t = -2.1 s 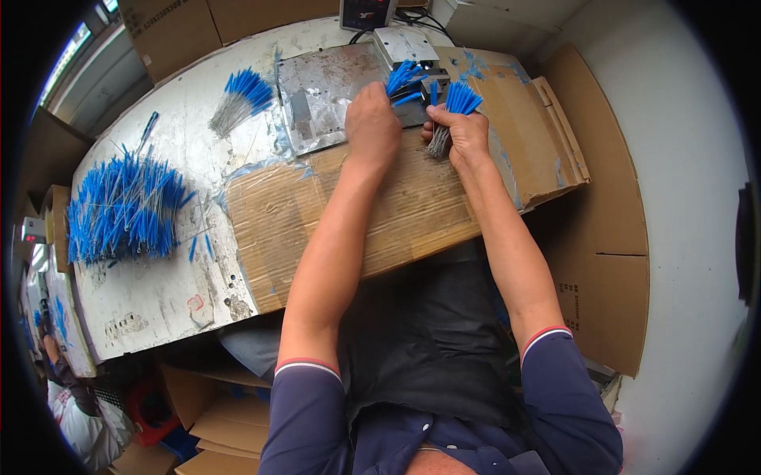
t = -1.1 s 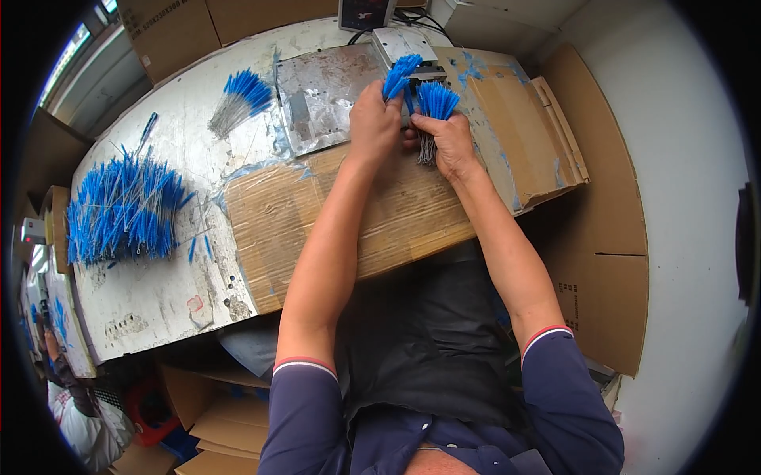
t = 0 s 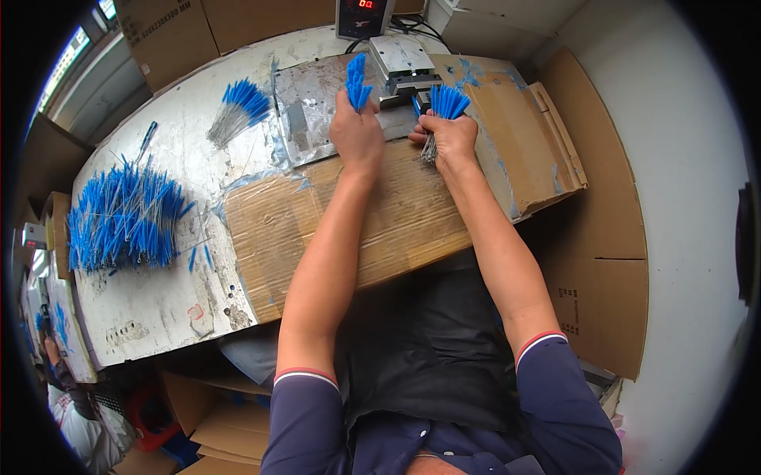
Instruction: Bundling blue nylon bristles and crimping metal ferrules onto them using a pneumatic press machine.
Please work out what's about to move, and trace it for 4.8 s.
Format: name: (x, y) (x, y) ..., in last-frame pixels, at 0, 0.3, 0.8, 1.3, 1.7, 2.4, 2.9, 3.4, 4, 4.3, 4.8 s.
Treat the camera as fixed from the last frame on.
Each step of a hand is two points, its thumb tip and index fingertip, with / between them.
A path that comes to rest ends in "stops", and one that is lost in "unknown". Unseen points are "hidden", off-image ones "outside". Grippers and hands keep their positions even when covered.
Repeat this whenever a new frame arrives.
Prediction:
bundle of blue-bristled wire brushes: (357, 90) (361, 90) (391, 98) (395, 98) (368, 91) (380, 95) (387, 99) (388, 98) (395, 97) (370, 90) (370, 90)
left hand: (366, 92)/(363, 97) (363, 97)/(359, 97) (385, 110)/(382, 101) (382, 116)/(384, 109) (367, 106)/(360, 99) (371, 107)/(370, 100) (377, 112)/(374, 102) (377, 113)/(379, 102) (389, 112)/(388, 101) (372, 102)/(368, 98) (369, 101)/(368, 99)

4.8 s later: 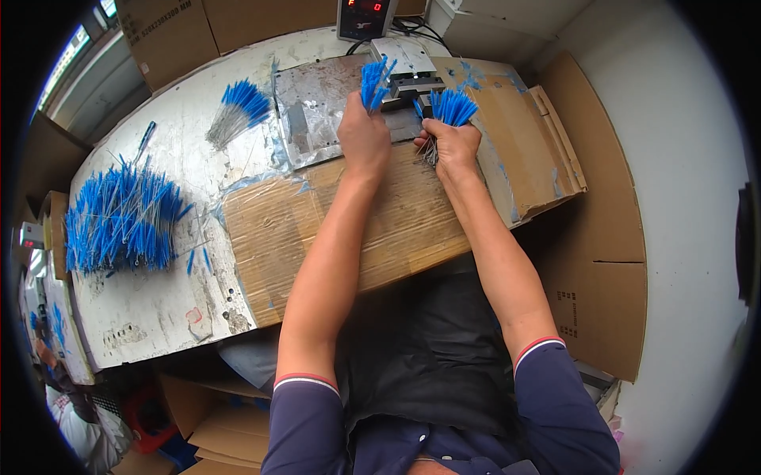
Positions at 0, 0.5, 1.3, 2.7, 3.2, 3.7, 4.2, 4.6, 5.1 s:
bundle of blue-bristled wire brushes: (371, 93) (376, 94) (398, 104) (363, 91) (352, 88) (386, 96) (391, 99) (392, 100) (376, 93)
left hand: (370, 104)/(369, 101) (372, 104)/(366, 96) (383, 117)/(384, 107) (378, 101)/(379, 99) (362, 96)/(363, 96) (374, 112)/(374, 99) (380, 117)/(381, 106) (381, 119)/(382, 111) (372, 111)/(368, 103)
right hand: (423, 119)/(428, 121) (423, 116)/(427, 118) (427, 123)/(429, 122) (415, 141)/(424, 131) (421, 130)/(433, 125) (428, 124)/(431, 123) (430, 123)/(440, 123) (421, 130)/(432, 133) (415, 117)/(429, 121)

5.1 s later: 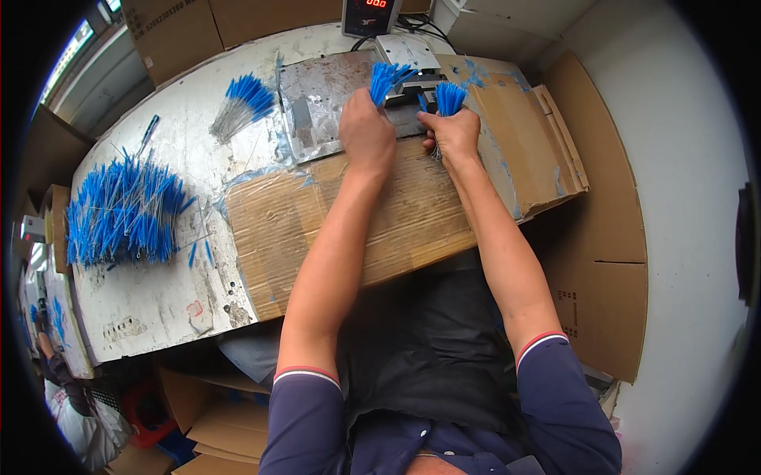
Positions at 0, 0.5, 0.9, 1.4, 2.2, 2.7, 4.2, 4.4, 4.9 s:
bundle of blue-bristled wire brushes: (380, 89) (393, 94) (395, 95) (389, 93) (383, 88) (387, 91) (378, 122) (377, 130) (391, 147)
thick bundle of blue-bristled wire brushes: (446, 115) (449, 120) (454, 123) (450, 126) (440, 117) (444, 120) (459, 125) stops
left hand: (376, 107)/(372, 98) (382, 110)/(382, 101) (383, 110)/(383, 102) (382, 112)/(382, 105) (381, 106)/(373, 95) (377, 110)/(375, 101) (393, 131)/(394, 134) (394, 141)/(394, 145) (407, 160)/(406, 162)
right hand: (419, 114)/(433, 118) (431, 110)/(436, 112) (442, 117)/(443, 116) (441, 120)/(439, 124) (425, 114)/(430, 117) (430, 111)/(432, 113) (455, 110)/(444, 104) (455, 110)/(443, 103) (455, 114)/(447, 110)

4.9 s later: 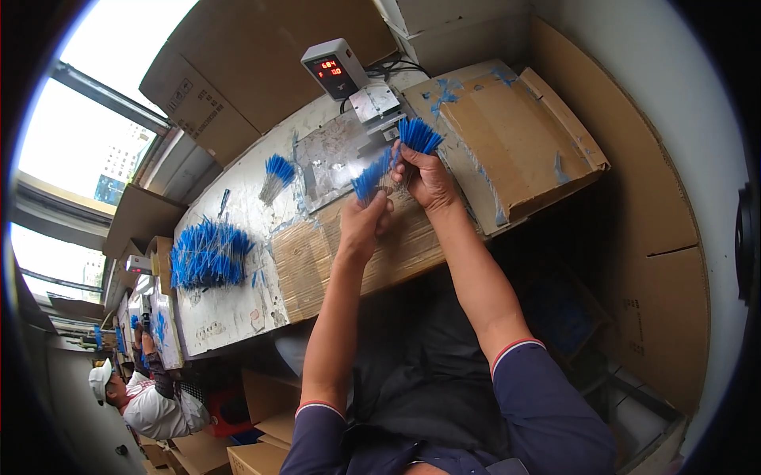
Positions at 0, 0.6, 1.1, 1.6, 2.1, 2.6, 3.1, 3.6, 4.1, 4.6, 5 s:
bundle of blue-bristled wire brushes: (367, 188) (352, 173) (361, 162) (364, 159) (366, 155) (362, 154) (364, 179) (341, 174) (333, 183) (315, 159) (320, 157)
left hand: (383, 194)/(386, 196) (354, 177)/(347, 177) (361, 172)/(355, 171) (364, 172)/(356, 168) (365, 165)/(357, 165) (360, 161)/(356, 160) (369, 186)/(366, 185) (362, 176)/(365, 174) (351, 176)/(353, 175) (338, 155)/(341, 150) (330, 155)/(333, 151)

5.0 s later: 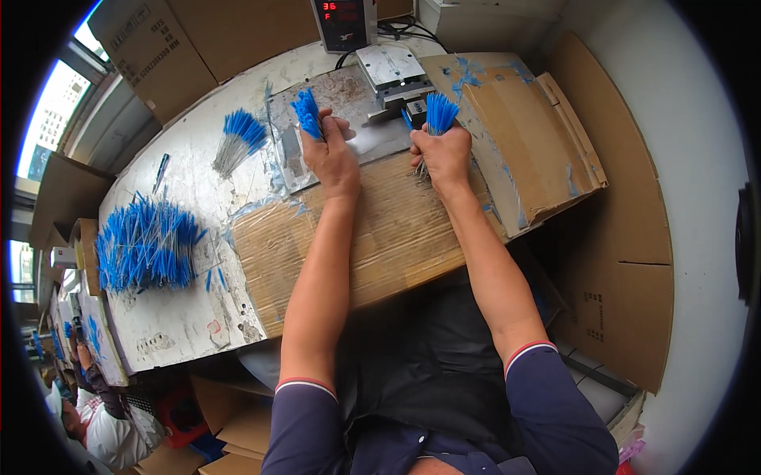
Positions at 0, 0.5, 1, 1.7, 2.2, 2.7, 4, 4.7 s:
bundle of blue-bristled wire brushes: (309, 119) (333, 112) (378, 112) (383, 116) (360, 112) (377, 114) (365, 110) (348, 110)
thick bundle of blue-bristled wire brushes: (436, 131) (439, 127) (443, 133) (443, 132) (439, 121) (444, 129) (426, 142) (437, 129)
left hand: (325, 117)/(328, 113) (341, 114)/(343, 112) (368, 126)/(369, 117) (368, 131)/(366, 121) (358, 124)/(350, 116) (368, 126)/(362, 117) (377, 114)/(373, 111) (361, 114)/(351, 113)
right hand: (413, 131)/(420, 131) (417, 125)/(424, 126) (425, 128)/(427, 124) (419, 134)/(427, 130) (416, 126)/(423, 125) (427, 124)/(429, 118) (408, 139)/(411, 133) (417, 126)/(422, 124)

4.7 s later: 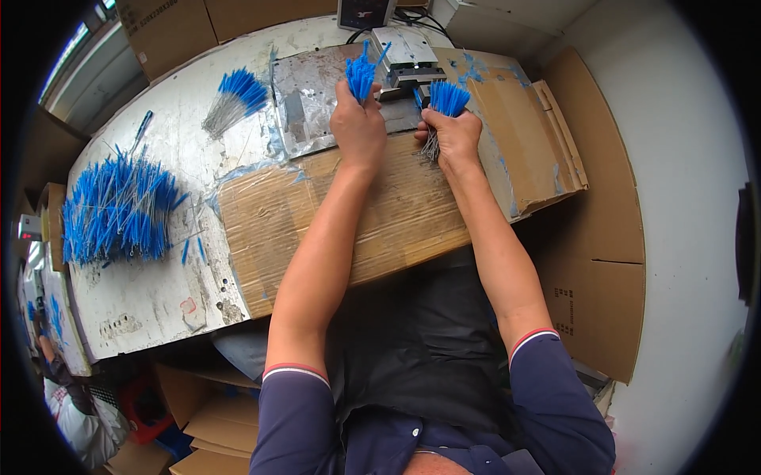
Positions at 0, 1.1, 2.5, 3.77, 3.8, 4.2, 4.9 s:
bundle of blue-bristled wire brushes: (360, 83) (397, 95) (396, 92) (390, 90) (392, 89) (399, 93) (381, 87)
thick bundle of blue-bristled wire brushes: (442, 115) (448, 121) (432, 132) (443, 118) (443, 118) (444, 123) (442, 117)
left hand: (373, 89)/(363, 87) (382, 108)/(383, 100) (397, 101)/(390, 90) (376, 102)/(373, 92) (376, 104)/(376, 96) (380, 108)/(381, 103) (368, 105)/(367, 99)
right hand: (424, 110)/(429, 109) (428, 114)/(435, 111) (413, 127)/(416, 117) (425, 105)/(429, 105) (424, 107)/(428, 106) (424, 114)/(427, 113) (418, 110)/(426, 109)

